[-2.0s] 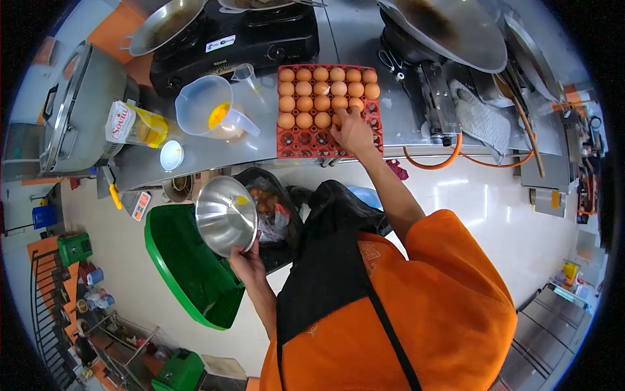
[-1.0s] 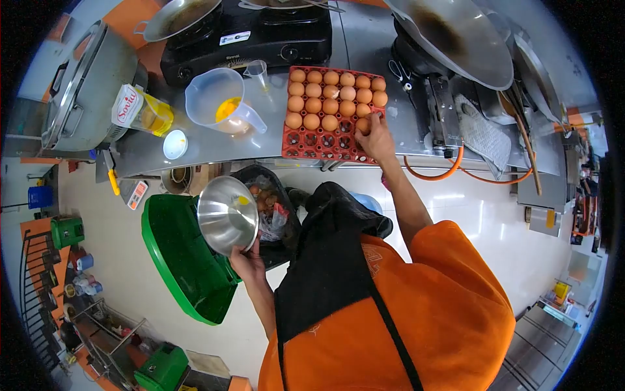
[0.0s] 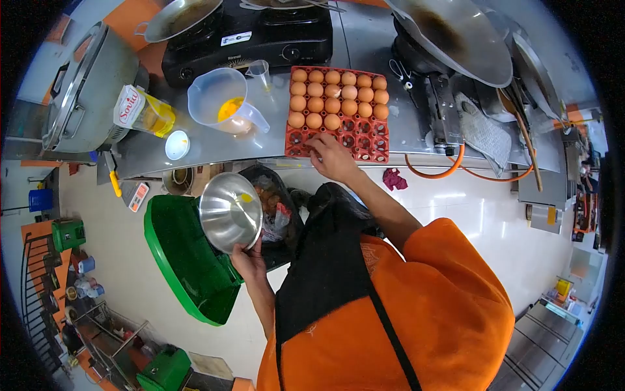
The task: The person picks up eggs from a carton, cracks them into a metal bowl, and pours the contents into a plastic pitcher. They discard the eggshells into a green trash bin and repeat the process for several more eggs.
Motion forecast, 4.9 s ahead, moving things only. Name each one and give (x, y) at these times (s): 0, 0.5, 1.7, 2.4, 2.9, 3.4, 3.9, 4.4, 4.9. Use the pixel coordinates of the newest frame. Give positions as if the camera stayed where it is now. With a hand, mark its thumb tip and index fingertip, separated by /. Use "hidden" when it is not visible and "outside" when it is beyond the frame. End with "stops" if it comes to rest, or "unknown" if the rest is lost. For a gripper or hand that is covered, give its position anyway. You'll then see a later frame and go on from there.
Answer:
stainless steel mixing bowl: (230, 212) (231, 217) (232, 240) (238, 242) (240, 246) (241, 240) (231, 250) (179, 193) (174, 92)
brown egg: (332, 121) (332, 120) (241, 200) (235, 246) (239, 248) (200, 255) hidden hidden hidden
left hand: (241, 243)/(240, 231) (244, 248)/(240, 236) (249, 261)/(241, 251) (254, 261)/(238, 261) (253, 262)/(238, 263) (256, 258)/(237, 259) (247, 269)/(232, 270) (193, 223)/(172, 217) (169, 124)/(140, 100)
right hand: (315, 156)/(311, 143) (328, 124)/(340, 112) (233, 206)/(234, 197) (236, 254)/(228, 241) (240, 257)/(237, 244) (204, 268)/(194, 248) (220, 197)/(228, 188) (299, 139)/(307, 121) (318, 117)/(319, 105)

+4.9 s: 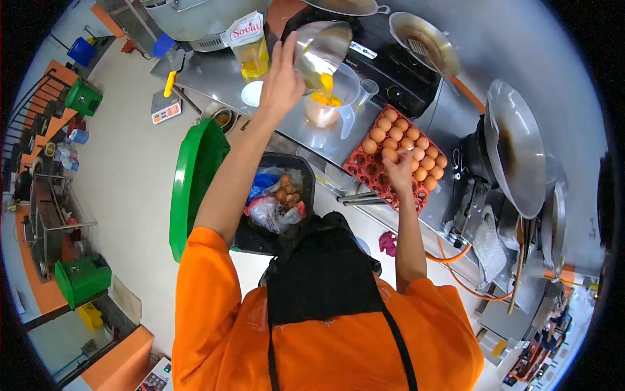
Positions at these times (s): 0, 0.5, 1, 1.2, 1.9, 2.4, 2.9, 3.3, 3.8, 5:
stainless steel mixing bowl: (321, 54) (267, 106) (237, 192) (243, 201) (259, 203) (261, 203) (260, 199) (239, 197) (254, 116) (245, 173)
brown egg: (390, 154) (369, 132) (281, 165) (249, 182) (253, 203) (253, 203) (245, 180) hidden hidden hidden
brown egg: (369, 146) (369, 146) (369, 146) (369, 146) (369, 146) (369, 146) (369, 146) (369, 146) (369, 146) (312, 140)
left hand: (292, 72)/(292, 34) (260, 138)/(247, 119) (245, 218)/(242, 208) (250, 224)/(235, 217) (261, 226)/(243, 217) (261, 225)/(241, 217) (262, 224)/(245, 214) (243, 223)/(224, 214) (245, 145)/(223, 128) (250, 201)/(245, 187)
right hand: (389, 156)/(395, 148) (352, 126)/(355, 124) (264, 167)/(270, 159) (244, 194)/(245, 178) (248, 214)/(255, 200) (248, 213)/(253, 197) (235, 199)/(236, 175) (289, 157)/(289, 169) (360, 160)/(374, 146) (286, 144)/(296, 133)

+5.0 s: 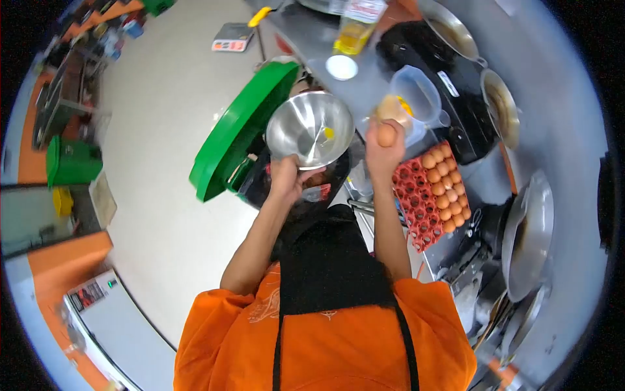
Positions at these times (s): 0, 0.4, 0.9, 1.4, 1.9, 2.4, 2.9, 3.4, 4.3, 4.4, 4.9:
stainless steel mixing bowl: (310, 130) (276, 155) (288, 166) (296, 170) (298, 171) (300, 165) (297, 151) (372, 59) (437, 64) stops
brown egg: (386, 135) (333, 141) (290, 157) (291, 163) (304, 134) (322, 141) hidden hidden hidden hidden hidden
left hand: (302, 158)/(299, 143) (270, 183)/(271, 171) (283, 191)/(267, 177) (289, 195)/(271, 178) (291, 194)/(272, 178) (291, 190)/(274, 173) (285, 175)/(272, 158) (350, 71)/(345, 47) (416, 56)/(422, 29) stops
right hand: (366, 125)/(379, 121) (314, 137)/(324, 130) (279, 166)/(286, 148) (280, 173)/(290, 157) (285, 150)/(297, 123) (302, 150)/(312, 135) (332, 164)/(340, 164) (360, 249)/(357, 239) (374, 239)/(370, 234) stops

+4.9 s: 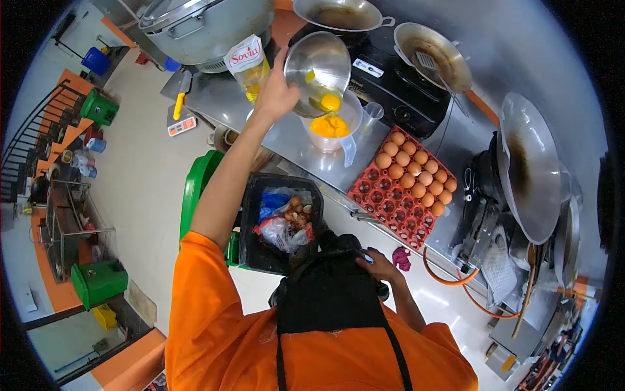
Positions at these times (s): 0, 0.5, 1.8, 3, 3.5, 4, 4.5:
stainless steel mixing bowl: (317, 73) (318, 74) (327, 60) (274, 240) (277, 226) (259, 233) (252, 244)
brown egg: (383, 160) hidden hidden (383, 159) (360, 171) (296, 208) (299, 198)
left hand: (290, 83)/(283, 47) (290, 86)/(283, 48) (297, 81)/(291, 40) (266, 270)/(266, 257) (272, 254)/(271, 240) (263, 259)/(259, 247) (257, 267)/(255, 254)
right hand: (357, 261)/(360, 251) (343, 114)/(337, 81) (313, 115)/(313, 102) (373, 167)/(382, 162) (354, 176)/(352, 168) (281, 212)/(286, 206) (274, 213)/(277, 208)

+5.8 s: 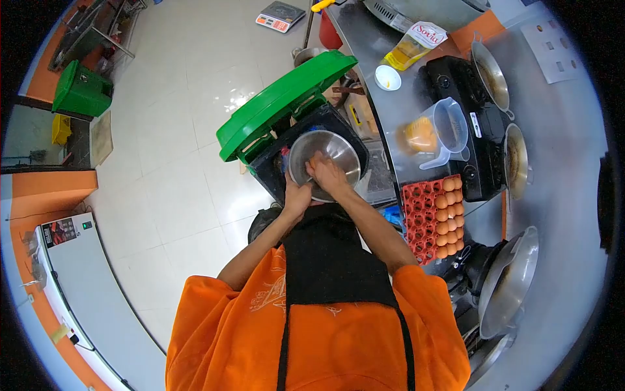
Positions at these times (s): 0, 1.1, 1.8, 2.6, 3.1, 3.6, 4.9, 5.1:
stainless steel mixing bowl: (324, 165) (323, 164) (323, 155) (317, 155) (294, 156) (300, 155) stops
brown egg: (313, 163) (318, 158) (374, 113) (354, 138) hidden hidden hidden hidden
left hand: (312, 182)/(297, 163) (309, 182)/(293, 160) (306, 176)/(292, 154) (302, 177)/(286, 156) (282, 180)/(264, 161) (289, 180)/(273, 160) stops
right hand: (308, 164)/(317, 160) (311, 158)/(322, 152) (356, 116)/(378, 98) (359, 119)/(342, 137) (343, 148)/(352, 137) (320, 172)/(315, 163) (326, 189)/(326, 186) (337, 157)/(337, 152)

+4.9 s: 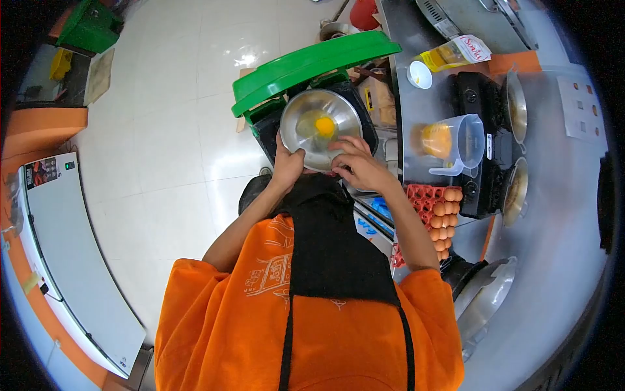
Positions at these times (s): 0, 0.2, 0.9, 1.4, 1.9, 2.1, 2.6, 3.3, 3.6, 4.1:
stainless steel mixing bowl: (320, 130) (318, 130) (320, 133) (323, 134) (316, 133) (312, 129) (338, 125) (374, 117) (469, 98) (506, 144)
left hand: (302, 152)/(287, 125) (301, 153)/(284, 128) (301, 153)/(284, 124) (305, 153)/(288, 126) (297, 154)/(279, 129) (294, 155)/(278, 129) (310, 151)/(303, 126) (344, 133)/(340, 102) (449, 97)/(451, 79) (493, 119)/(521, 122)
right hand: (339, 171)/(339, 168) (359, 141)/(360, 136) (328, 125)/(328, 118) (321, 123)/(321, 119) (364, 111)/(368, 106) (373, 129)/(375, 126) (335, 215)/(332, 208) (354, 220)/(354, 225) (403, 228)/(400, 230) (439, 210)/(444, 209)

